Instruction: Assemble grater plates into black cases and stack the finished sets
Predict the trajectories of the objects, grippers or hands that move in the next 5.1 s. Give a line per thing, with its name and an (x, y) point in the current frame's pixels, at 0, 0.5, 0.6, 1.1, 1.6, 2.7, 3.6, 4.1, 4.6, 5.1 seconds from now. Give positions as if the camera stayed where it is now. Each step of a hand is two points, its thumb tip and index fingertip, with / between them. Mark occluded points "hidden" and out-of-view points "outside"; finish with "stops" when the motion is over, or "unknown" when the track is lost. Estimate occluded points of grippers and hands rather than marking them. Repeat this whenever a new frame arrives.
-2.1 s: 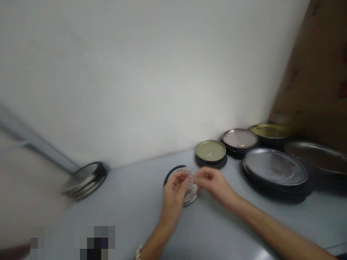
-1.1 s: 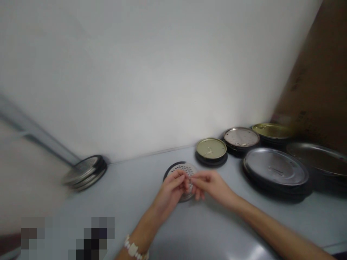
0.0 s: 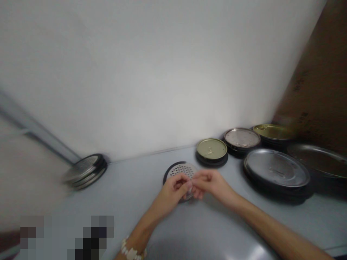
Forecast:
small clear plastic piece: (190, 185) (190, 181) (193, 181) (191, 182) (192, 182) (197, 182) (197, 181) (197, 181) (196, 179) (193, 181)
left hand: (194, 183)/(191, 187) (192, 180)/(192, 186) (192, 181)/(193, 190) (190, 181)/(192, 188) (190, 180)/(192, 185) (198, 189)/(204, 193) (196, 188)/(202, 192) (195, 186)/(201, 191) (193, 182)/(200, 184) (186, 176)/(191, 177)
right hand: (191, 181)/(191, 184) (190, 182)/(183, 180) (188, 186)/(183, 182) (193, 189)/(190, 189) (197, 187)/(194, 190) (201, 186)/(199, 192) (200, 185)/(199, 190) (201, 185)/(200, 192) (198, 183)/(198, 190) (194, 185)/(195, 190)

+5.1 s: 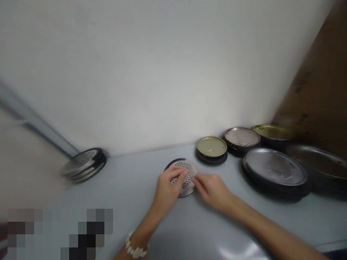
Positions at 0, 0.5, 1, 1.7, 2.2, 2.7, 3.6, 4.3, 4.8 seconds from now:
left hand: (186, 172)/(191, 173) (192, 175)/(194, 177) (194, 179)/(196, 181) (194, 181)/(195, 181) (184, 172)/(185, 172) (189, 176)/(191, 177) (196, 181)/(200, 186) (189, 176)/(192, 177) (194, 179)/(198, 183)
right hand: (194, 181)/(194, 186) (190, 181)/(187, 189) (195, 171)/(197, 175) (193, 180)/(193, 178) (189, 194)/(186, 187) (191, 188)/(185, 188) (196, 179)/(191, 182) (193, 178)/(192, 184) (194, 176)/(192, 181)

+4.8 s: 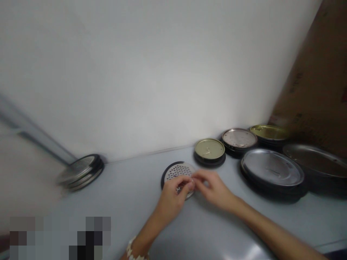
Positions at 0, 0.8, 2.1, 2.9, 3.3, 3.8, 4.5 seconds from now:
left hand: (192, 183)/(196, 187) (192, 185)/(196, 185) (188, 184)/(190, 184) (188, 180)/(192, 181) (189, 181)/(191, 183) (188, 179)/(188, 183) (188, 182)/(190, 185)
right hand: (192, 180)/(191, 185) (194, 180)/(192, 186) (194, 184)/(193, 189) (194, 176)/(194, 178) (192, 178)/(192, 181) (193, 181)/(194, 187) (195, 179)/(195, 184)

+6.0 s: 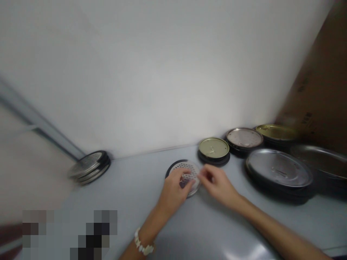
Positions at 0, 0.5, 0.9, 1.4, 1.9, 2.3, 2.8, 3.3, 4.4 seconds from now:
perforated grater plate with black case: (182, 178) (185, 178) (182, 171) (174, 174) (182, 171) (181, 168) (179, 171) stops
small clear plastic piece: (197, 177) (198, 178) (199, 175) (194, 175) (198, 171) (199, 170) (198, 175) (194, 177) (190, 182)
left hand: (193, 181)/(193, 175) (195, 181)/(188, 167) (188, 182)/(185, 164) (159, 160)/(162, 161) (166, 166)/(161, 160) (171, 170)/(169, 164) (170, 170)/(168, 171) (187, 175)/(191, 176) (187, 182)/(189, 186)
right hand: (198, 175)/(203, 182) (199, 175)/(208, 178) (199, 170)/(202, 176) (196, 174)/(194, 175) (198, 171)/(200, 171) (199, 170)/(201, 170) (197, 173)/(200, 174) (194, 177)/(197, 178) (195, 182)/(191, 187)

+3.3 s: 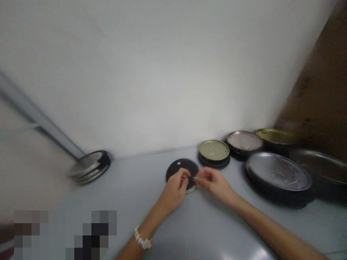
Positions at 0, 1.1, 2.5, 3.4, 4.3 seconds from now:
left hand: (188, 177)/(191, 178) (187, 184)/(189, 187) (188, 182)/(191, 186) (191, 179)/(192, 181) (192, 181)/(191, 181)
right hand: (195, 179)/(197, 180) (195, 184)/(191, 189) (196, 182)/(193, 188) (196, 179)/(194, 185) (198, 179)/(194, 184)

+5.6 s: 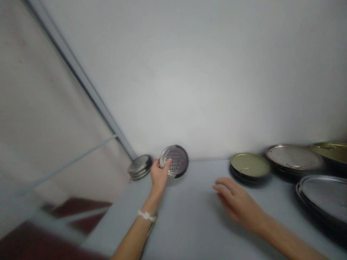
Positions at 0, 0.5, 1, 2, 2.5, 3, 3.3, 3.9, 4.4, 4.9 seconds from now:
perforated grater plate with black case: (174, 161) (161, 173) (162, 167) stops
olive-green round lid with blue underside: (250, 165) (250, 165) (250, 165) (222, 172) (205, 176) (188, 165) (187, 170) (193, 186) (199, 203) (213, 220)
fine grater plate with black case: (250, 180) (250, 180) (250, 180) (224, 191) (229, 182) (226, 181) (226, 181) (225, 180) (233, 179) (233, 178)
left hand: (170, 160)/(166, 159) (157, 172)/(153, 169) (154, 172)/(152, 169) (211, 175)/(212, 175) (191, 172)/(193, 167) (177, 165)/(177, 158) (177, 167)/(179, 163) unknown
right hand: (223, 196)/(212, 191) (231, 198)/(226, 201) (237, 193)/(228, 181) (231, 189)/(236, 196) (230, 192)/(240, 190) (239, 181)/(245, 187) (240, 181)/(245, 187) (241, 180)/(241, 180) (249, 176)/(245, 170) (241, 182)/(243, 174)

